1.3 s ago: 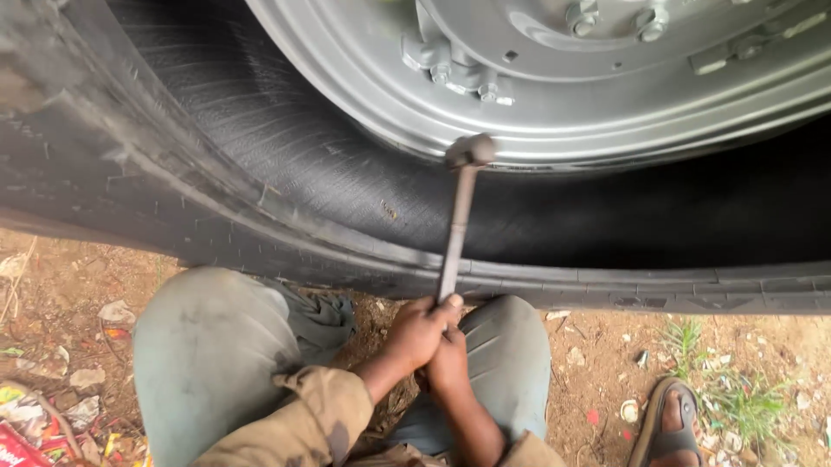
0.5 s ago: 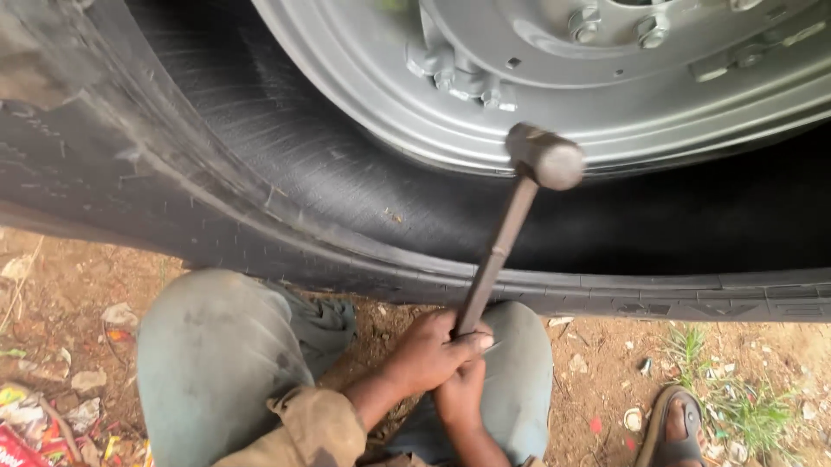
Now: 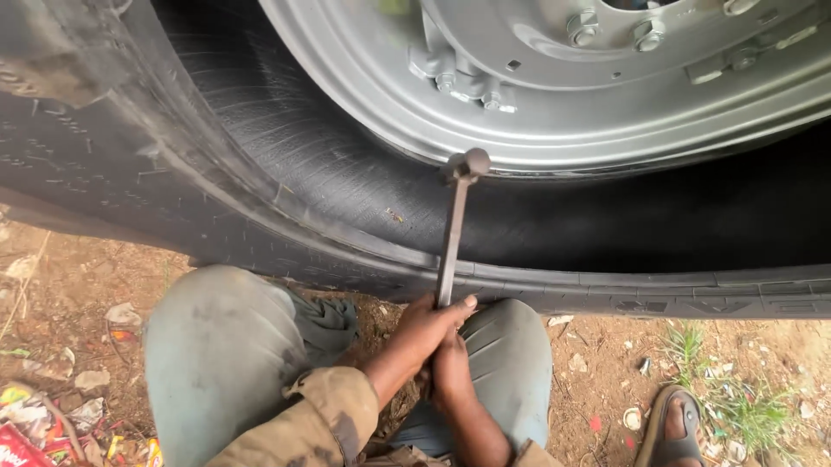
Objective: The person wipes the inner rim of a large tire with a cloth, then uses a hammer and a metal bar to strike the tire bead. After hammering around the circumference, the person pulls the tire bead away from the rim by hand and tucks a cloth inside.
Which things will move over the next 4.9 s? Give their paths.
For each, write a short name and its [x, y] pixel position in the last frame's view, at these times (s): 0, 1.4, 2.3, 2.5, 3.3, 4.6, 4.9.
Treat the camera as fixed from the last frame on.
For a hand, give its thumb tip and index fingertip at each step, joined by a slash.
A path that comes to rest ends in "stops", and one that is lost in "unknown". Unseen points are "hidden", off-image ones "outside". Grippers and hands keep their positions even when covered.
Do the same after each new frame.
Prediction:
metal sledgehammer: [454, 233] [505, 232] [547, 235] [468, 234] [582, 210] [567, 219] [466, 222]
left hand: [476, 305]/[470, 311] [470, 322]/[464, 325] [484, 322]/[475, 326] [459, 322]/[453, 333] [495, 317]/[486, 315] [491, 319]/[482, 319] [457, 306]/[453, 313]
right hand: [454, 321]/[431, 337] [455, 348]/[447, 333] [457, 346]/[451, 345] [447, 334]/[433, 331] [475, 336]/[466, 318] [451, 327]/[459, 313] [439, 323]/[430, 309]

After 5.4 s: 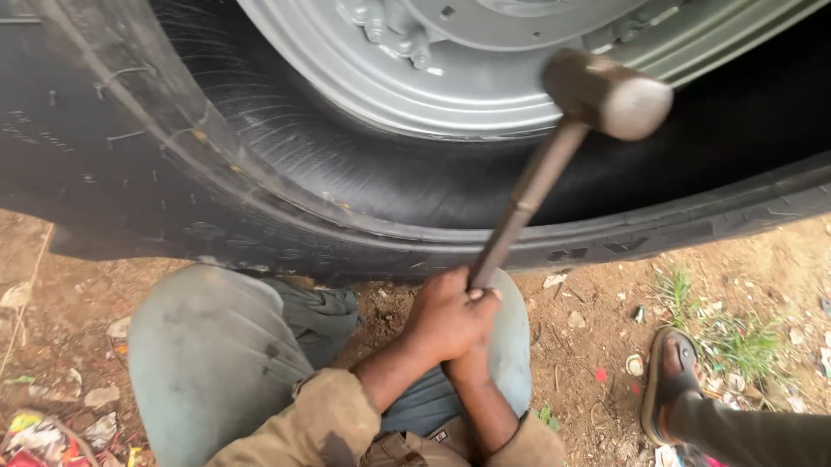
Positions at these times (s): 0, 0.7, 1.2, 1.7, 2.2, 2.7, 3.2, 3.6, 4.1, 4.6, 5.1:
metal sledgehammer: [539, 182] [424, 184] [630, 142] [453, 172] [421, 186] [519, 176] [618, 167] [460, 169] [444, 196] [422, 197] [530, 167]
left hand: [492, 293]/[481, 300] [435, 265]/[432, 274] [518, 254]/[504, 259] [458, 271]/[456, 280] [448, 260]/[447, 271] [475, 262]/[470, 268] [503, 265]/[493, 273] [462, 270]/[452, 281] [450, 271]/[447, 283] [446, 264]/[447, 281] [480, 262]/[474, 274]
right hand: [455, 310]/[461, 293] [417, 287]/[406, 294] [411, 238]/[414, 218] [441, 298]/[424, 290] [420, 294]/[409, 294] [429, 292]/[418, 282] [409, 236]/[397, 220] [440, 296]/[427, 290] [439, 299]/[425, 296] [431, 297]/[422, 293] [429, 295]/[424, 282]

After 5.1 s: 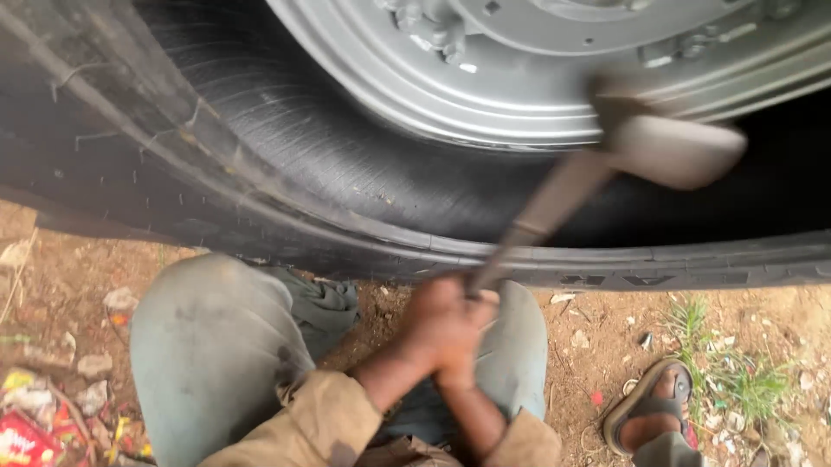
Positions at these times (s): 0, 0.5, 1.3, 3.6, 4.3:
metal sledgehammer: [558, 197] [623, 209] [440, 209] [477, 204] [460, 207]
left hand: [491, 303]/[482, 312] [512, 307]/[500, 307] [446, 292]/[445, 304] [478, 294]/[475, 303] [463, 292]/[459, 302]
right hand: [431, 314]/[428, 298] [457, 301]/[445, 305] [427, 310]/[413, 307] [448, 301]/[447, 305] [444, 307]/[426, 308]

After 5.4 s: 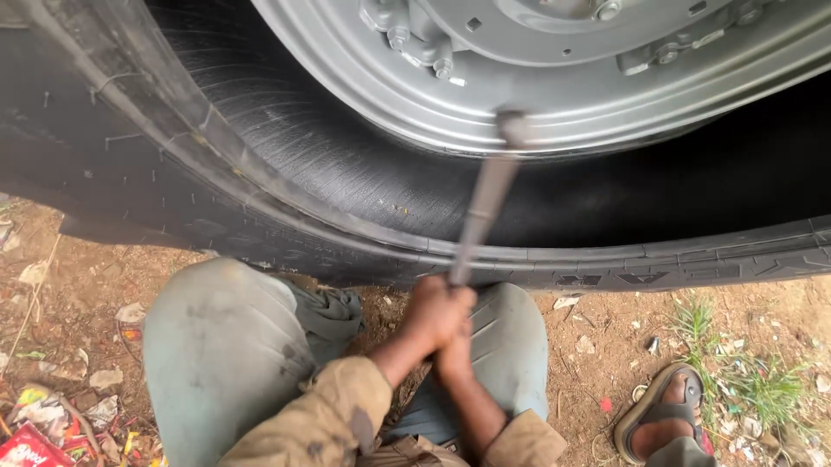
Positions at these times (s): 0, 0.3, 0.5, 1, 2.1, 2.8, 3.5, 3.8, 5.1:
metal sledgehammer: [483, 205] [563, 182] [608, 208] [514, 205] [453, 275] [434, 281] [397, 271] [414, 259] [598, 204]
left hand: [473, 292]/[468, 305] [507, 281]/[495, 291] [510, 296]/[502, 304] [490, 309]/[473, 308] [407, 256]/[375, 229] [386, 256]/[356, 231] [343, 243]/[303, 219] [345, 242]/[307, 217] [613, 278]/[606, 271]
right hand: [451, 310]/[444, 301] [470, 305]/[466, 297] [460, 284]/[458, 285] [457, 320]/[448, 317] [410, 325]/[416, 326] [398, 337]/[398, 336] [367, 347]/[370, 340] [396, 343]/[397, 335] [583, 275]/[570, 275]

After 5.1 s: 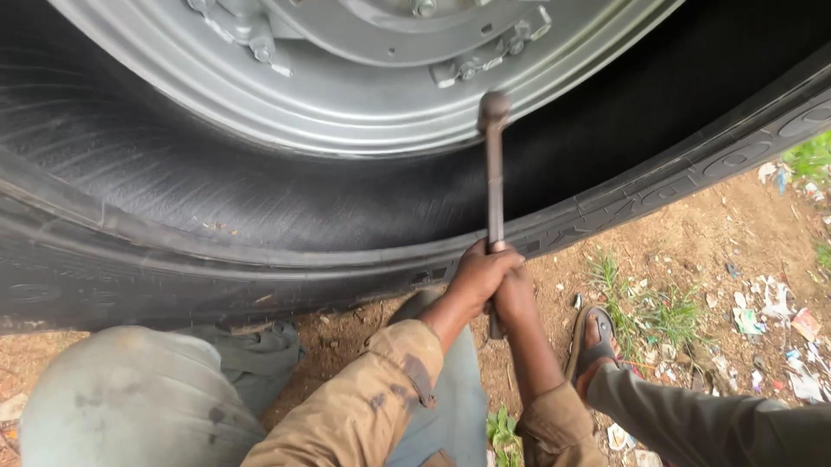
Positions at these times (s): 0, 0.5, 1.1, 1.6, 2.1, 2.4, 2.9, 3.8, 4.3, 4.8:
metal sledgehammer: [495, 195] [499, 186] [539, 188] [574, 169] [536, 174] [471, 207] [496, 196] [519, 175] [469, 206] [456, 219]
left hand: [519, 258]/[514, 253] [527, 248]/[514, 248] [533, 281]/[505, 267] [543, 276]/[519, 262] [530, 269]/[507, 261] [505, 270]/[501, 273] [513, 274]/[499, 269] [514, 269]/[492, 261] [496, 289]/[491, 289] [486, 281]/[474, 282]
right hand: [496, 261]/[486, 263] [512, 256]/[501, 254] [525, 265]/[499, 274] [494, 261]/[485, 279] [540, 267]/[506, 264] [495, 260]/[479, 272] [477, 266]/[471, 282] [471, 264]/[470, 269] [470, 278]/[466, 290] [468, 264]/[451, 289]

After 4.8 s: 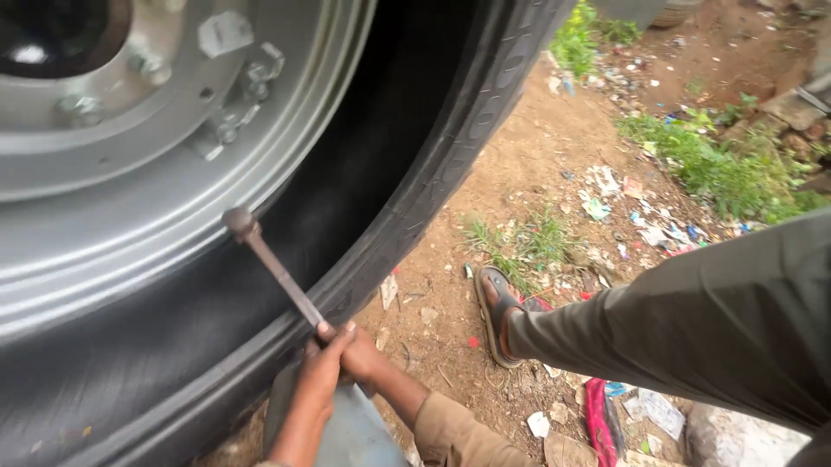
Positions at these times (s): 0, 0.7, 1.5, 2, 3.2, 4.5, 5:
metal sledgehammer: [288, 285] [302, 313] [324, 251] [346, 227] [330, 236] [301, 262] [325, 238]
left hand: [350, 328]/[345, 331] [342, 332]/[345, 331] [367, 332]/[352, 318] [372, 331]/[365, 325] [357, 334]/[352, 329] [348, 329]/[344, 321] [359, 328]/[355, 326]
right hand: [322, 324]/[320, 356] [339, 355]/[343, 377] [353, 335]/[343, 335] [361, 337]/[354, 336] [353, 344]/[348, 343] [344, 341]/[340, 344] [349, 339]/[344, 336]

